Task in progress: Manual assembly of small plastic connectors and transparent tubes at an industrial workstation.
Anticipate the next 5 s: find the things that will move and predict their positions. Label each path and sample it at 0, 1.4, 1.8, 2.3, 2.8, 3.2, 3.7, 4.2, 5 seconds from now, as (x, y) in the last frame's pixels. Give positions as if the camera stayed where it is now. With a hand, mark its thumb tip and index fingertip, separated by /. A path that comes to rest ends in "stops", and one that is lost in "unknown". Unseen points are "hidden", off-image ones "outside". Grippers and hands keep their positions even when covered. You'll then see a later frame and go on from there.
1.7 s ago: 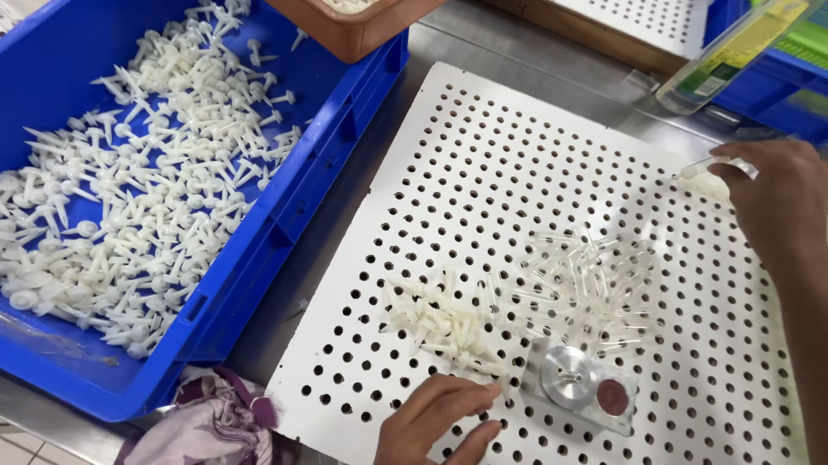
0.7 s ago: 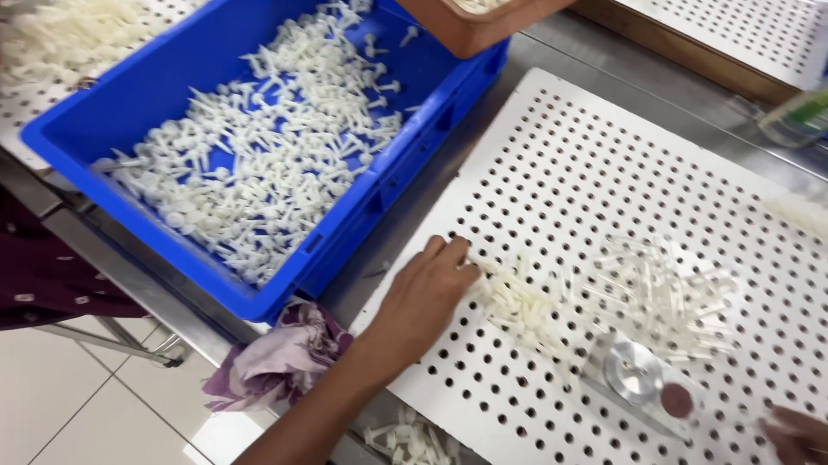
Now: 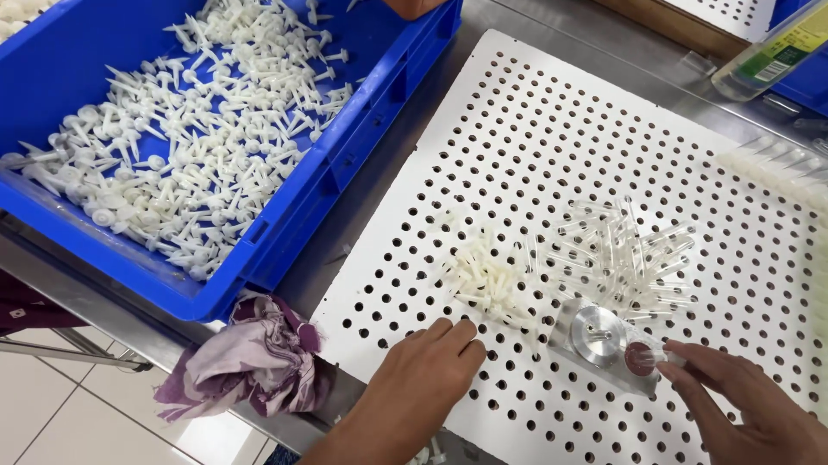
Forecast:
clear plastic tube: (651, 357) (725, 245) (745, 133) hidden hidden hidden hidden hidden hidden
white plastic connector: hidden (705, 242) (713, 144) hidden hidden hidden hidden hidden hidden
clear plastic tube: hidden hidden hidden (661, 241) (714, 321) (656, 354) (660, 381) (591, 402) (594, 387)
white plastic connector: hidden hidden hidden hidden hidden hidden (530, 380) (560, 396) (557, 378)
left hand: (449, 377)/(464, 366) (480, 282)/(492, 244) (428, 250)/(461, 223) (444, 253)/(452, 237) (445, 379)/(461, 366) (450, 375)/(463, 367) (521, 382)/(528, 377) (541, 395)/(549, 389) (538, 376)/(545, 368)
right hand: (670, 366)/(677, 345) (730, 260)/(740, 249) (740, 145)/(751, 122) (677, 247)/(665, 237) (705, 332)/(715, 309) (673, 364)/(679, 345) (672, 380)/(673, 360) (632, 406)/(624, 400) (613, 396)/(611, 379)

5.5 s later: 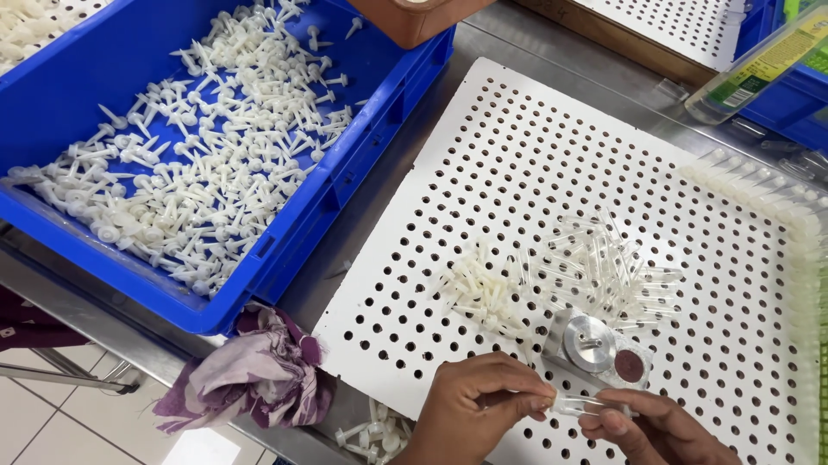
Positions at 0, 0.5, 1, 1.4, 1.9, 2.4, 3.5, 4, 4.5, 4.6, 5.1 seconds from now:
clear plastic tube: (589, 407) (588, 418) (602, 419) (613, 420) (626, 422) (640, 367) (588, 424) outside (827, 328) hidden hidden
white plastic connector: hidden hidden hidden hidden hidden hidden (568, 422) (809, 437) hidden hidden hidden
left hand: (541, 401)/(548, 394) (536, 401)/(544, 394) (472, 132)/(460, 122) (507, 111)/(516, 61) (442, 292)/(441, 274) (453, 377)/(460, 373) (555, 429)/(560, 416) (444, 315)/(437, 267) (439, 296)/(441, 274) (436, 298)/(437, 277) (437, 366)/(439, 358)
right hand: (613, 410)/(608, 399) (593, 426)/(597, 420) unknown

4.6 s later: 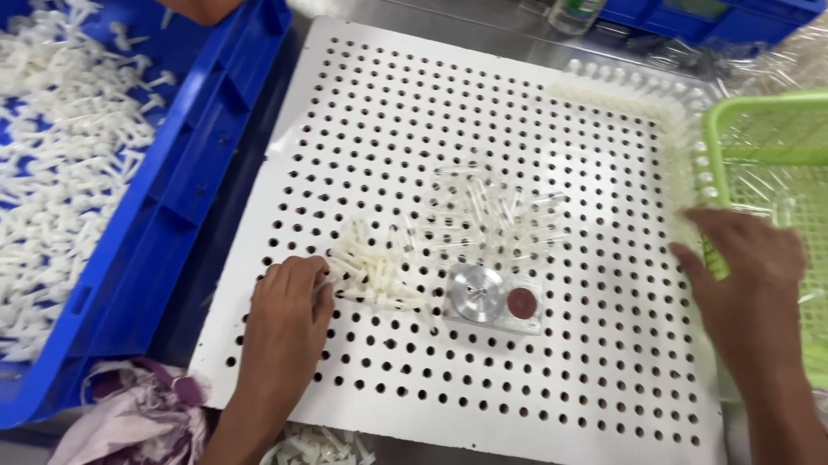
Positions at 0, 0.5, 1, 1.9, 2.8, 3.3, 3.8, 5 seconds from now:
clear plastic tube: hidden (552, 244) (542, 302) (504, 363) (701, 252) hidden hidden hidden
white plastic connector: hidden hidden hidden (450, 370) (679, 252) hidden hidden hidden
clear plastic tube: hidden hidden hidden hidden hidden (523, 259) (547, 304) (509, 360)
white plastic connector: hidden hidden hidden hidden hidden (316, 279) hidden (455, 378)
left hand: (330, 289)/(324, 268) (343, 359)/(343, 351) (353, 363)/(356, 350) (435, 382)/(443, 370) (335, 315)/(344, 280) (303, 327)/(324, 273) (328, 350)/(342, 322) (443, 393)/(445, 377)
right hand: (675, 250)/(689, 226) (546, 259)/(547, 238) (551, 312)/(552, 283) (527, 370)/(523, 352) (709, 265)/(713, 254) (531, 284)/(520, 260) (561, 317)/(560, 290) (535, 357)/(529, 346)

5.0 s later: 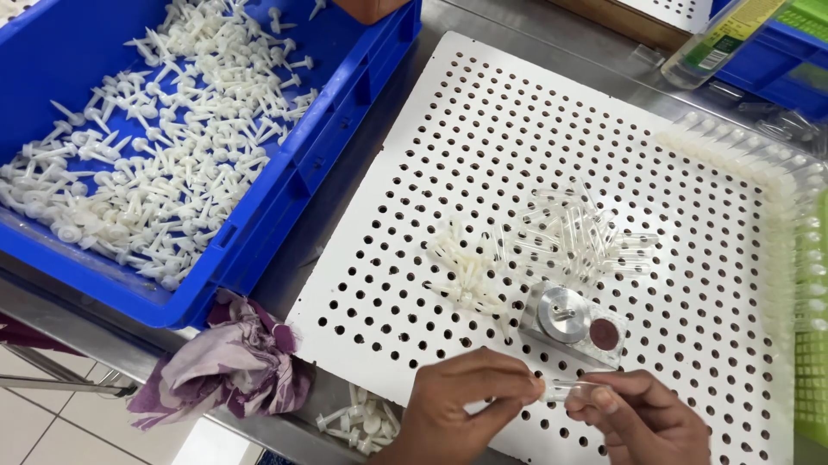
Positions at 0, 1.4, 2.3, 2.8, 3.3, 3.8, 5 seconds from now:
clear plastic tube: hidden (651, 292) (625, 337) (579, 384) (570, 381) (805, 361) hidden
white plastic connector: hidden hidden hidden (538, 380) (551, 382) (776, 355) hidden
left hand: (526, 400)/(532, 385) (419, 344)/(433, 329) (433, 347)/(447, 327) (514, 374)/(527, 367) (534, 395)/(539, 380) (413, 230)/(464, 204) (449, 323)/(460, 301)
right hand: (603, 394)/(596, 382) (646, 311)/(655, 287) (629, 345)/(640, 320) (611, 387)/(609, 379) (601, 377)/(592, 378) (810, 373)/outside (656, 272)/(662, 254)

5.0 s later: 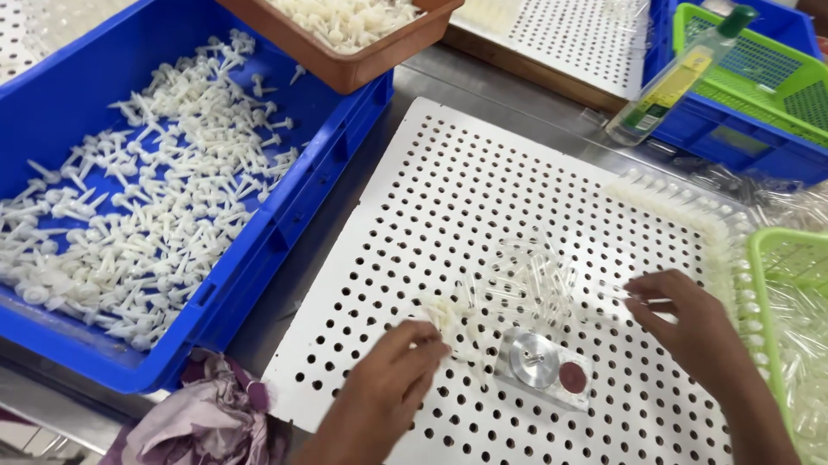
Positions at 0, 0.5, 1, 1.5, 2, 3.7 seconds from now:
clear plastic tube: (613, 293) (603, 378) (601, 378) (548, 430) (559, 427) hidden
white plastic connector: hidden (444, 357) (455, 379) (513, 427) (528, 414) hidden
left hand: (432, 367)/(442, 344) (436, 370)/(442, 356) (458, 390)/(459, 375) (501, 430)/(506, 420) (506, 416)/(509, 404) (561, 406)/(541, 354)
right hand: (623, 311)/(627, 294) (618, 389)/(622, 373) (611, 390)/(621, 373) (577, 436)/(576, 421) (605, 425)/(590, 436) (615, 311)/(606, 300)

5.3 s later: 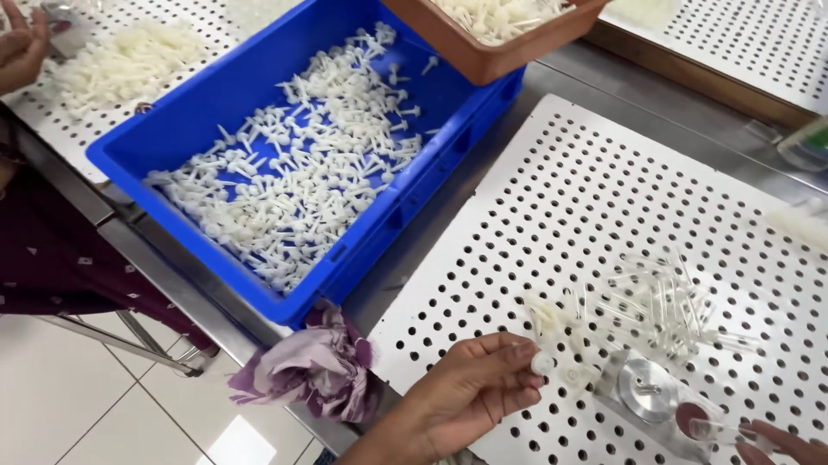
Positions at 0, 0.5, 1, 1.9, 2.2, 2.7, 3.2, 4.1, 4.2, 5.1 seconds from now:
clear plastic tube: hidden hidden hidden (716, 423) outside (633, 463) (825, 317) hidden hidden hidden
white plastic connector: (541, 363) (542, 378) (544, 389) (581, 373) stops
white plastic connector: hidden hidden hidden hidden (561, 425) (610, 453) (788, 314) hidden hidden hidden
clear plastic tube: (735, 342) (735, 342) (735, 342) (735, 342) (735, 342) (735, 342) (735, 342) (768, 367) (799, 386) (719, 407)
left hand: (520, 349)/(530, 352) (524, 347)/(528, 372) (524, 361)/(537, 379) (509, 403)/(505, 398) (553, 425)/(563, 422) (597, 461)/(604, 447) (551, 387)/(558, 377) (521, 313)/(536, 291) (513, 321)/(541, 293) (497, 354)/(504, 337)

